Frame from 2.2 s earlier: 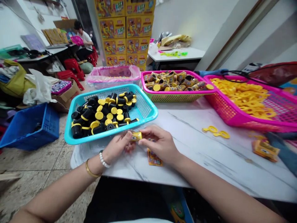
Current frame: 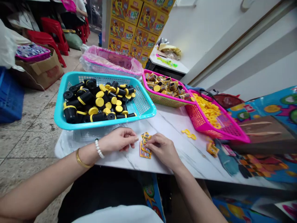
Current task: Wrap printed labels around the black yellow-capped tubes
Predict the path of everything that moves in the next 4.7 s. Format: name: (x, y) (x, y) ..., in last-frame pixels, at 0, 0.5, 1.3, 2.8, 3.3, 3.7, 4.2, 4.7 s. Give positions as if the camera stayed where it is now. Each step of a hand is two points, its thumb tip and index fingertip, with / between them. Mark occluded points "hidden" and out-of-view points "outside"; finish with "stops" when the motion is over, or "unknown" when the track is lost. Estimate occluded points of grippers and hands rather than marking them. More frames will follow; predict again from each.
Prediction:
printed yellow label sleeve: (146, 144) (137, 151) (101, 159) (106, 152) (102, 151) (102, 153) (99, 149) (105, 151)
black yellow-capped tube: hidden hidden hidden (125, 150) (119, 150) (118, 148) (130, 140) (121, 149)
left hand: (143, 138)/(137, 141) (132, 146)/(131, 152) (104, 157)/(105, 155) (108, 149)/(108, 151) (103, 149)/(102, 150) (102, 149)/(101, 149) (101, 144)/(98, 144) (107, 147)/(101, 146)
right hand: (146, 142)/(146, 145) (134, 149)/(134, 142) (112, 158)/(114, 170) (113, 151)/(111, 150) (109, 147)/(108, 153) (107, 147)/(106, 152) (126, 144)/(127, 132) (119, 154)/(121, 144)

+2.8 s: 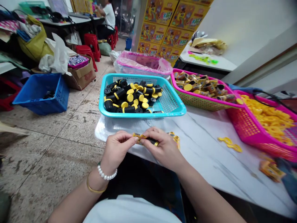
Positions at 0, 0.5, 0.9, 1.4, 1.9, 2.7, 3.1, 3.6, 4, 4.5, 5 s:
printed yellow label sleeve: (138, 138) (134, 137) (133, 139) (132, 134) (139, 135) (139, 136) (139, 136) (142, 136) stops
black yellow-capped tube: (152, 141) (146, 141) (144, 140) (158, 134) (150, 139) (157, 136) (151, 140) (154, 138) (152, 139) (150, 139) (156, 139)
left hand: (137, 137)/(137, 140) (133, 137)/(131, 138) (132, 137)/(130, 138) (132, 132)/(127, 133) (139, 134)/(131, 134) (137, 134)/(132, 136) (137, 133)/(132, 135) (139, 136)/(136, 141) (138, 136)/(133, 140) (137, 137)/(133, 140) (137, 135)/(133, 137)
right hand: (141, 141)/(139, 140) (136, 137)/(135, 142) (134, 137)/(133, 141) (154, 137)/(155, 126) (148, 143)/(150, 135) (152, 140)/(155, 135) (146, 142)/(151, 139) (148, 139)/(151, 135) (148, 139)/(151, 135) (148, 138)/(150, 139) (156, 134)/(153, 135)

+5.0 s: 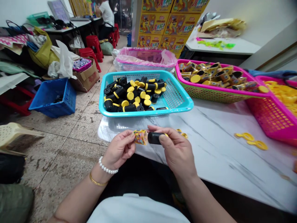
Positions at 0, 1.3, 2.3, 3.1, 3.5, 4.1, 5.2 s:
printed yellow label sleeve: (140, 137) (140, 139) (138, 140) (141, 144) (138, 139) (145, 142) (150, 146)
black yellow-capped tube: (157, 138) (154, 141) (150, 148) (151, 148) (150, 145) (149, 144) (150, 146)
left hand: (136, 134)/(134, 137) (137, 137)/(137, 140) (146, 145)/(143, 142) (142, 139)/(141, 144) (150, 143)/(145, 142) (154, 141)/(149, 142) (155, 130)/(153, 143)
right hand: (157, 133)/(154, 134) (147, 141)/(153, 137) (150, 154)/(158, 145) (150, 150)/(146, 142) (149, 150)/(154, 142) (153, 151)/(153, 142) (156, 147)/(157, 144)

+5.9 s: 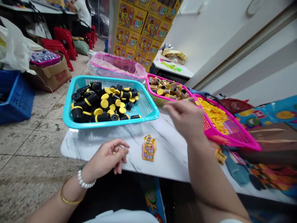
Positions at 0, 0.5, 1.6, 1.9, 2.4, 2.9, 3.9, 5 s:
printed yellow label sleeve: (148, 151) (149, 152) (116, 153) (113, 150) (100, 157) (98, 149) (111, 145) (115, 147)
black yellow-capped tube: hidden hidden hidden hidden (102, 117) (123, 113) (128, 142) (130, 147)
left hand: (131, 146)/(129, 149) (135, 148)/(131, 152) (118, 153)/(116, 154) (115, 151)/(105, 147) (105, 150)/(104, 151) (103, 143)/(103, 146) (114, 137)/(112, 143) (116, 141)/(117, 145)
right hand: (167, 105)/(167, 104) (153, 144)/(150, 145) (122, 151)/(124, 163) (119, 149)/(118, 156) (98, 120)/(100, 119) (123, 118)/(119, 111) (127, 144)/(130, 138) (126, 148)/(131, 143)

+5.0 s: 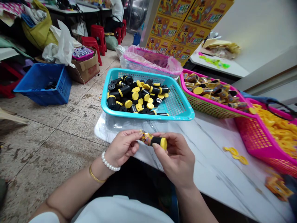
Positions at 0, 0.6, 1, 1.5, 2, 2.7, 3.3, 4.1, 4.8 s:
printed yellow label sleeve: (147, 138) (141, 144) (151, 146) (154, 147) (161, 148) hidden hidden hidden hidden
black yellow-capped tube: (159, 142) (148, 147) (155, 147) (156, 148) (162, 150) hidden hidden hidden hidden
black yellow-capped tube: hidden hidden hidden hidden hidden hidden (213, 143) (201, 152) (201, 152)
printed yellow label sleeve: hidden hidden hidden hidden hidden (178, 149) (176, 148) (175, 150) (154, 144)
left hand: (146, 134)/(144, 138) (155, 152)/(149, 143) (156, 143)/(151, 144) (161, 150)/(157, 143) (165, 133)/(164, 142) (164, 145)/(158, 146) (172, 146)/(171, 149) (166, 153)/(172, 152) (157, 133)/(151, 135)
right hand: (154, 143)/(161, 139) (152, 153)/(151, 140) (158, 155)/(162, 143) (161, 155)/(160, 143) (167, 150)/(167, 143) (137, 109)/(142, 112) (212, 145)/(217, 136) (178, 151)/(172, 160) (157, 141)/(159, 153)

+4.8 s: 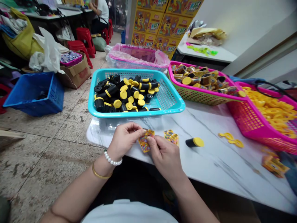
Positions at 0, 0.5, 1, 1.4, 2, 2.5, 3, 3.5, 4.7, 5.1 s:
black yellow-capped tube: (194, 142) (194, 142) (194, 142) (194, 142) (194, 142) (175, 144) (168, 137) (169, 139) (153, 149) (153, 146)
printed yellow label sleeve: (146, 141) (155, 137) (152, 139) (149, 139) (148, 139) (157, 140) (153, 137) (153, 137) (149, 147) (149, 145)
left hand: (148, 130)/(143, 133) (150, 128)/(149, 133) (144, 133)/(143, 138) (149, 142)/(149, 141) (147, 139)/(138, 146) (159, 137)/(152, 141) (156, 134)/(150, 138) (154, 132)/(149, 136) (162, 150)/(156, 144) (156, 148)/(157, 143)
right hand: (150, 138)/(153, 149) (162, 131)/(164, 147) (160, 136)/(164, 153) (155, 140)/(156, 154) (187, 136)/(190, 129) (181, 146)/(174, 136) (171, 137)/(168, 133) (168, 136)/(169, 135) (159, 155)/(158, 145) (155, 152)/(158, 146)

